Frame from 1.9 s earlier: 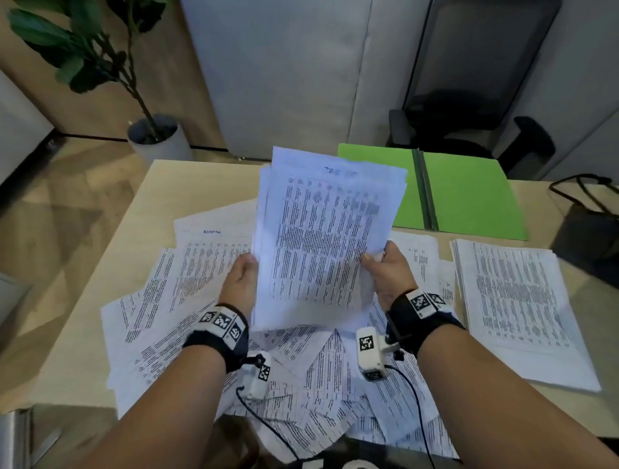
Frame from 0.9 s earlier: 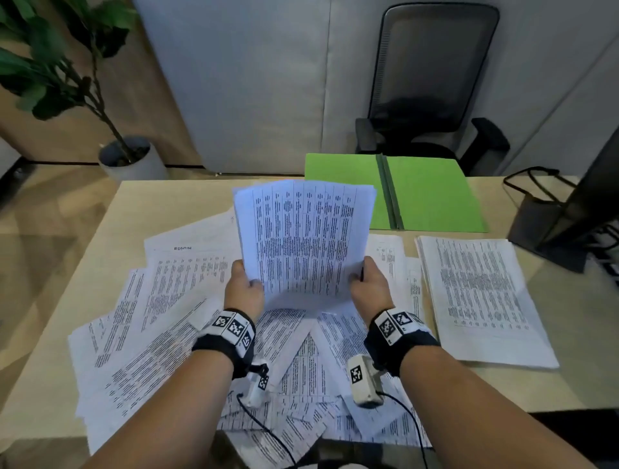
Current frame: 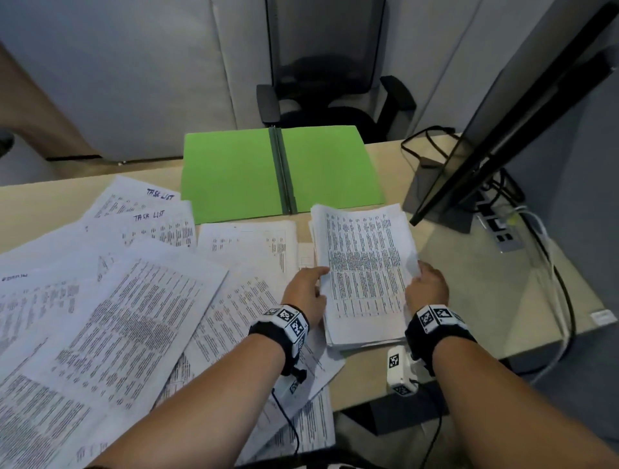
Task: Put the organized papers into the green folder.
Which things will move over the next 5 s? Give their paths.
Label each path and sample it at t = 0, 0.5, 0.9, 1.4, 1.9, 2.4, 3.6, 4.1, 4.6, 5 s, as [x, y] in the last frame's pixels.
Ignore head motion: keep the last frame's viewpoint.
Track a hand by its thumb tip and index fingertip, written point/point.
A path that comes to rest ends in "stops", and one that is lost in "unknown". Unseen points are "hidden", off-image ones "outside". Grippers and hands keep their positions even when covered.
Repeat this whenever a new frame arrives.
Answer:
bundle of printed sheets: [131, 324] [131, 324] [131, 324] [131, 324] [156, 326] [128, 303] [150, 327] [152, 327] [123, 268] [175, 304]
loose heap of printed sheets: [135, 338] [135, 338] [135, 338] [135, 338] [131, 347] [72, 371] stops
left hand: [320, 294]/[328, 267] [328, 295]/[325, 273] [312, 300]/[311, 279] [196, 324]/[193, 298] [103, 346]/[60, 321] [60, 341]/[53, 300] [109, 342]/[80, 308] [88, 337]/[88, 320] [85, 275]/[63, 268] [125, 310]/[115, 305]
right hand: [417, 283]/[417, 264] [406, 289]/[408, 259] [367, 291]/[361, 270] [286, 312]/[289, 285] [282, 312]/[279, 286] [243, 253]/[241, 252] [202, 299]/[212, 317] [179, 316]/[192, 310] [167, 255]/[163, 226] [253, 305]/[267, 276]

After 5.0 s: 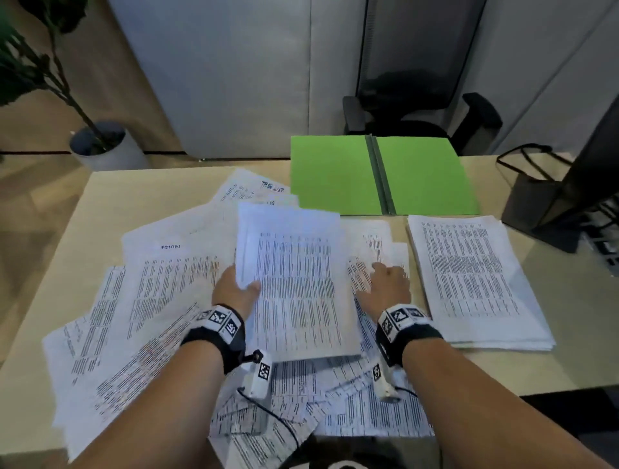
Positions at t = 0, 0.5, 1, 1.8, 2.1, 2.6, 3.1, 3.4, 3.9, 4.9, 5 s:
bundle of printed sheets: [295, 282] [293, 295] [294, 269] [304, 224] [289, 220] [314, 220] [325, 239] [327, 222] [361, 224] [470, 279] [471, 280]
left hand: [258, 281]/[246, 276] [256, 300]/[246, 293] [256, 284]/[241, 273] [281, 242]/[259, 225] [282, 257]/[278, 233] [267, 235]/[249, 200] [272, 252]/[262, 225] [280, 245]/[264, 209] [309, 262]/[302, 236] [440, 307]/[426, 290] [443, 306]/[426, 287]
right hand: [362, 293]/[374, 269] [382, 277]/[389, 274] [378, 240]/[389, 204] [355, 245]/[339, 223] [355, 234]/[345, 244] [356, 226]/[369, 195] [374, 245]/[383, 215] [380, 232]/[389, 201] [424, 252]/[420, 232] [522, 296]/[535, 269] [522, 297]/[532, 267]

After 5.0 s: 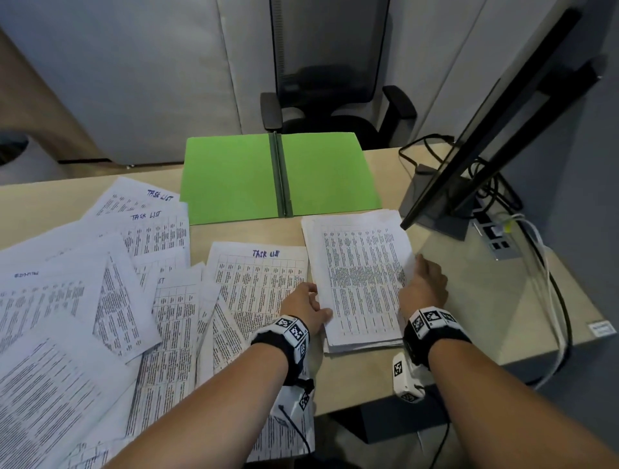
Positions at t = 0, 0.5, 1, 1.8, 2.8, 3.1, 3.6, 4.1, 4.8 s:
bundle of printed sheets: [360, 278] [372, 275] stops
bundle of sheets headed TASK LIST: [259, 295] [259, 295] [265, 298] [146, 190] [173, 325] [168, 310] [216, 319] [210, 299] [164, 304]
loose heap of printed sheets: [131, 329] [131, 329] [135, 336] [124, 335] [54, 368] [54, 368] [93, 352] [81, 355] [53, 362]
left hand: [329, 310]/[316, 290] [278, 301]/[272, 285] [130, 351]/[91, 310] [123, 283]/[84, 249] [57, 341]/[50, 340] [69, 334]/[70, 304] [48, 394]/[35, 353] [51, 387]/[29, 354] [36, 310]/[58, 315]
right hand: [408, 291]/[419, 259] [340, 287]/[333, 267] [272, 328]/[287, 286] [164, 220]/[153, 221] [213, 304]/[206, 311] [164, 311]/[203, 276] [238, 300]/[234, 301] [228, 294]/[226, 297] [177, 307]/[177, 296]

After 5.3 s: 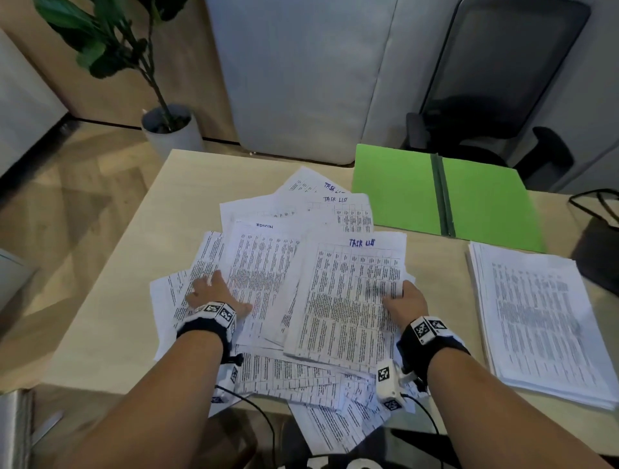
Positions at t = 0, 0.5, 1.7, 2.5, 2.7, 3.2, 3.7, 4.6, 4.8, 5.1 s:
bundle of sheets headed TASK LIST: [346, 300] [356, 275] [343, 282] [342, 230] [351, 228] [482, 301] [531, 319] [525, 314] stops
loose heap of printed sheets: [271, 305] [273, 301] [279, 300] [279, 300] [279, 300] [279, 300] [279, 300] [279, 300] [279, 300] [294, 307]
left hand: [249, 307]/[215, 272] [245, 277]/[236, 268] [293, 279]/[288, 249] [287, 251]/[282, 226] [296, 250]/[291, 236] [435, 301]/[431, 290] [486, 318]/[474, 298] [430, 295]/[421, 273] [374, 292]/[366, 271] [276, 299]/[258, 270]
right hand: [388, 298]/[389, 294] [398, 275]/[398, 268] [387, 281]/[389, 265] [388, 252]/[386, 229] [410, 251]/[408, 252] [543, 322]/[533, 305] [593, 339]/[597, 320] [512, 317]/[510, 293] [458, 307]/[454, 289] [404, 310]/[422, 283]

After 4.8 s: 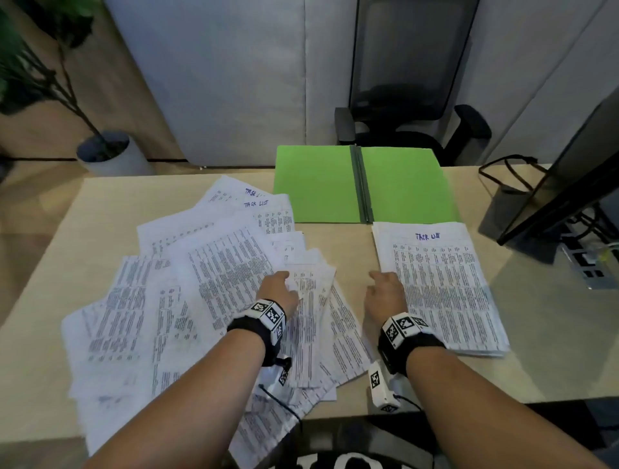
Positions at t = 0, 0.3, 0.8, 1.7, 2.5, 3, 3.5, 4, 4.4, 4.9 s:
bundle of printed sheets: [230, 276] [230, 276] [254, 281] [257, 284] [283, 297] [299, 319] [261, 312] [287, 288] [289, 275] [275, 308]
loose heap of printed sheets: [218, 314] [227, 317] [238, 319] [234, 313] stops
left hand: [290, 289]/[284, 269] [196, 313]/[177, 287] [207, 326]/[179, 316] [223, 286]/[222, 277] [216, 293]/[211, 278] [216, 334]/[192, 289] [203, 297]/[208, 290] [188, 333]/[148, 298] [160, 303]/[172, 283] [235, 318]/[209, 286]
right hand: [374, 289]/[371, 273] [324, 301]/[340, 272] [329, 283]/[327, 252] [305, 277]/[325, 247] [332, 282]/[335, 287] [343, 306]/[340, 299] [301, 299]/[298, 283] [336, 279]/[330, 275] [332, 265]/[330, 254] [318, 300]/[320, 294]

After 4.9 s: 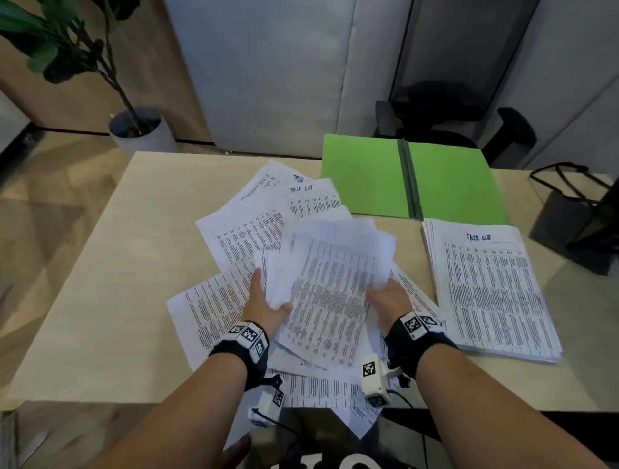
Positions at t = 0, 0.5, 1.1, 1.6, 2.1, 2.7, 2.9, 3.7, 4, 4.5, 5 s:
bundle of printed sheets: [329, 295] [314, 178] [298, 240] [307, 227] [361, 216] [484, 283] [484, 287] [489, 287] stops
bundle of printed sheets: hidden hidden hidden hidden hidden [234, 321] [234, 321] [234, 321] [256, 340] [253, 348] [312, 288]
loose heap of printed sheets: [280, 295] [280, 295] [280, 295] [280, 295] [280, 295] [280, 295] [280, 295] [280, 295] [280, 295] [309, 283] [287, 269]
left hand: [289, 301]/[262, 267] [252, 218]/[241, 176] [251, 228]/[232, 194] [261, 261]/[257, 244] [312, 251]/[311, 229] [441, 304]/[441, 286] [446, 307]/[440, 287] [352, 290]/[343, 268] [233, 312]/[206, 288] [217, 312]/[211, 302] [250, 253]/[239, 250]
right hand: [368, 291]/[368, 285] [358, 212]/[369, 177] [352, 228]/[355, 200] [353, 251]/[353, 246] [415, 249]/[413, 244] [544, 308]/[534, 291] [544, 313]/[537, 293] [435, 293]/[427, 277] [394, 297]/[409, 271] [388, 290]/[384, 260] [358, 279]/[363, 279]

